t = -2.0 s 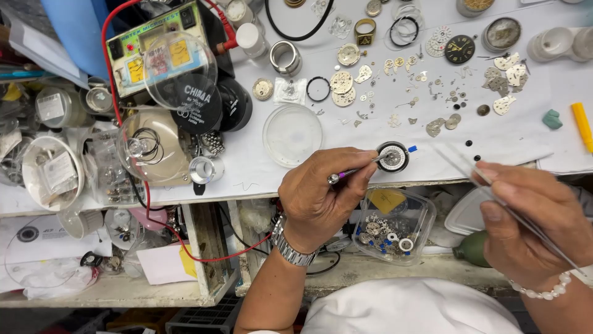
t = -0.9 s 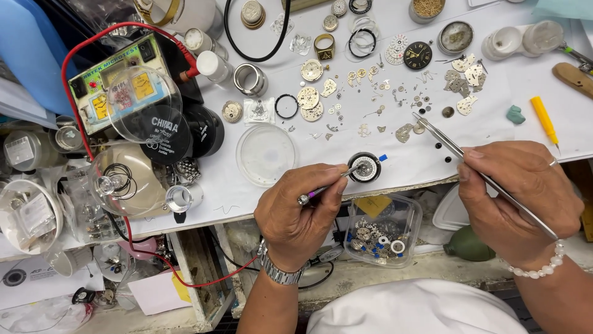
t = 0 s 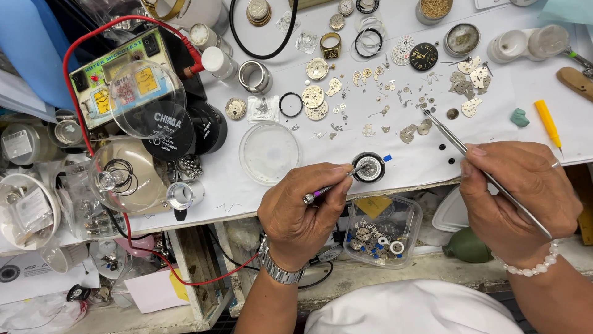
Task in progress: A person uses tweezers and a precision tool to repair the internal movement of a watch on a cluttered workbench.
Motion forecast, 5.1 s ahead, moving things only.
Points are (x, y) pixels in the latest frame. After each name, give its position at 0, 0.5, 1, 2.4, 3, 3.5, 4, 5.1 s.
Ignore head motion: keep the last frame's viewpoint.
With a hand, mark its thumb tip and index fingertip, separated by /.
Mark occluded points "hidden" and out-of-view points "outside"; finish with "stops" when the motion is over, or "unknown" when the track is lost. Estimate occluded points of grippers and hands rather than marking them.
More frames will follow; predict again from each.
metal tweezers: (490, 176) (488, 175) (497, 185) (467, 212) (504, 270) (452, 309) (306, 268) (290, 196)
precision screwdriver with purple band: (332, 185) (333, 184) (332, 186) (331, 187) (369, 300) (431, 326) hidden (399, 163)
left hand: (348, 179)/(339, 173) (347, 180)/(340, 173) (347, 181)/(338, 173) (345, 184)/(335, 173) (396, 271)/(399, 259) (416, 317)/(425, 305) (320, 234)/(309, 228) (330, 189)/(318, 177)
right hand: (470, 154)/(472, 156) (472, 153)/(474, 155) (476, 170)/(476, 168) (447, 197)/(455, 203) (470, 303)/(477, 263) (435, 322)/(417, 314) (591, 272)/(553, 220) (402, 165)/(417, 136)

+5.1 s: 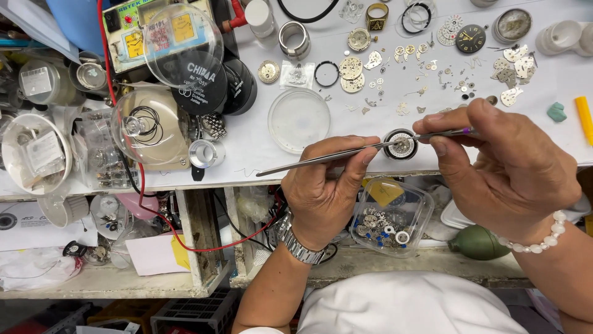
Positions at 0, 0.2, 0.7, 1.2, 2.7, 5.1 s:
metal tweezers: (326, 158) (326, 158) (326, 159) (325, 158) (325, 158) (504, 263)
precision screwdriver with purple band: (443, 135) (438, 135) (433, 137) (413, 138) (421, 140) (569, 126)
left hand: (369, 154)/(358, 141) (368, 154)/(357, 141) (369, 154)/(356, 141) (367, 154)/(355, 141) (371, 154)/(357, 143) (445, 309)/(429, 270)
right hand: (442, 140)/(474, 104) (439, 135)/(469, 105) (434, 135)/(460, 113) (422, 132)/(432, 122) (421, 129)/(438, 116) (528, 274)/(497, 249)

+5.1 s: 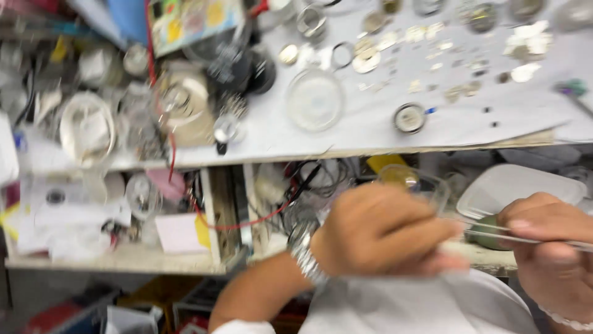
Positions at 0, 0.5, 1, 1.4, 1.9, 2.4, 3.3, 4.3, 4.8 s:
metal tweezers: (528, 238) (591, 170) (592, 160) (581, 148) (556, 124) (557, 166) (507, 170) (509, 167) (586, 149)
watch movement in black round holder: (410, 118) (410, 118) (410, 118) (410, 118) (410, 118) (436, 113) stops
right hand: (554, 248)/(522, 225) (573, 171)/outside (566, 136)/(584, 124) (559, 128)/(576, 119) (538, 101)/(545, 100) (529, 147)/(545, 146) (491, 165)/(497, 166) (496, 165)/(502, 165) (573, 146)/(587, 135)

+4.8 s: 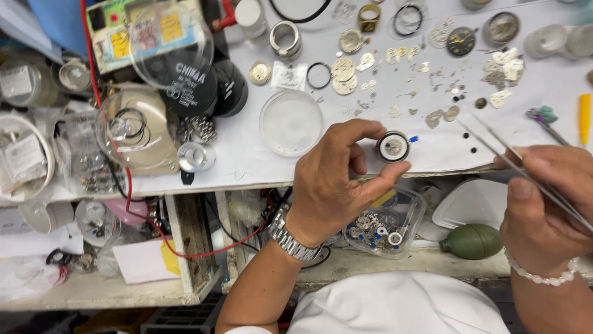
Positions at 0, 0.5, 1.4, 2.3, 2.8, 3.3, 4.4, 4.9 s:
metal tweezers: (533, 178) (532, 154) (506, 141) (490, 188) (512, 199) (488, 196) (486, 194) (476, 190)
watch movement in black round holder: (393, 147) (395, 146) (394, 146) (392, 146) (387, 142) (383, 140) (395, 147) (381, 141)
left hand: (404, 162)/(374, 132) (410, 160)/(380, 129) (404, 159)/(379, 129) (391, 159)/(377, 129) (394, 156)/(371, 119) (391, 157)/(366, 119) (399, 160)/(380, 127) (390, 157)/(370, 118)
right hand: (521, 176)/(532, 164) (515, 138)/(526, 137) (494, 125)/(500, 124) (471, 182)/(479, 175) (482, 183)/(493, 175) (466, 181)/(472, 178) (467, 188)/(479, 178) (452, 176)/(463, 173)

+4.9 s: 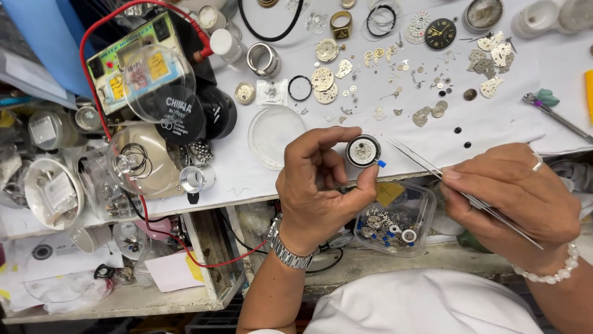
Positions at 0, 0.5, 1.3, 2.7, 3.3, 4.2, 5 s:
metal tweezers: (466, 193) (460, 189) (483, 195) (483, 196) (481, 194) (481, 196) (486, 194)
watch movement in black round holder: (363, 151) (366, 153) (373, 156) stops
left hand: (372, 167)/(343, 134) (374, 169)/(345, 135) (382, 166)/(353, 138) (381, 167)/(357, 140) (380, 166)/(356, 140) (381, 168)/(356, 140) (387, 167)/(357, 142)
right hand: (442, 178)/(450, 177) (437, 177)/(446, 174) (461, 185)/(469, 178) (456, 178)/(461, 180) (456, 181)/(463, 179) (453, 176)/(464, 182) (461, 185)/(470, 182)

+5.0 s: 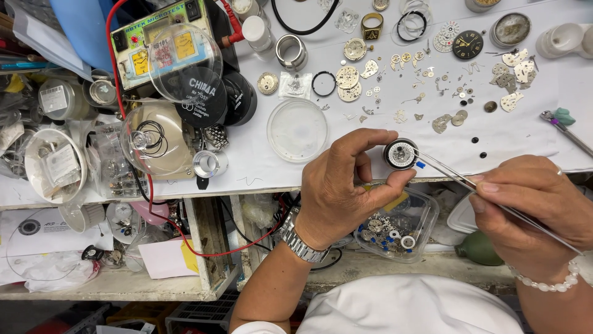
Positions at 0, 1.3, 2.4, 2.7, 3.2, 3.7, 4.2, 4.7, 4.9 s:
metal tweezers: (498, 202) (320, 177) (329, 179) (328, 179) (329, 179) (322, 180) (335, 186) (536, 276) (528, 229)
precision screwdriver with purple band: (570, 135) (553, 156) (418, 155) (416, 155) (416, 158) (487, 137) outside (592, 147) (592, 147)
left hand: (409, 166)/(384, 138) (366, 168)/(356, 159) (371, 167)/(359, 159) (370, 166)/(359, 160) (371, 167)/(359, 160) (365, 170)/(355, 161) (367, 203)/(387, 182) (469, 280)/(439, 256) (450, 251)/(424, 199)
right hand: (473, 192)/(483, 189) (524, 153)/(534, 141) (424, 150)/(438, 132) (422, 148)/(432, 134) (422, 152)/(434, 138) (470, 143)/(520, 121) outside (514, 300)/(491, 212) (534, 242)/(509, 206)

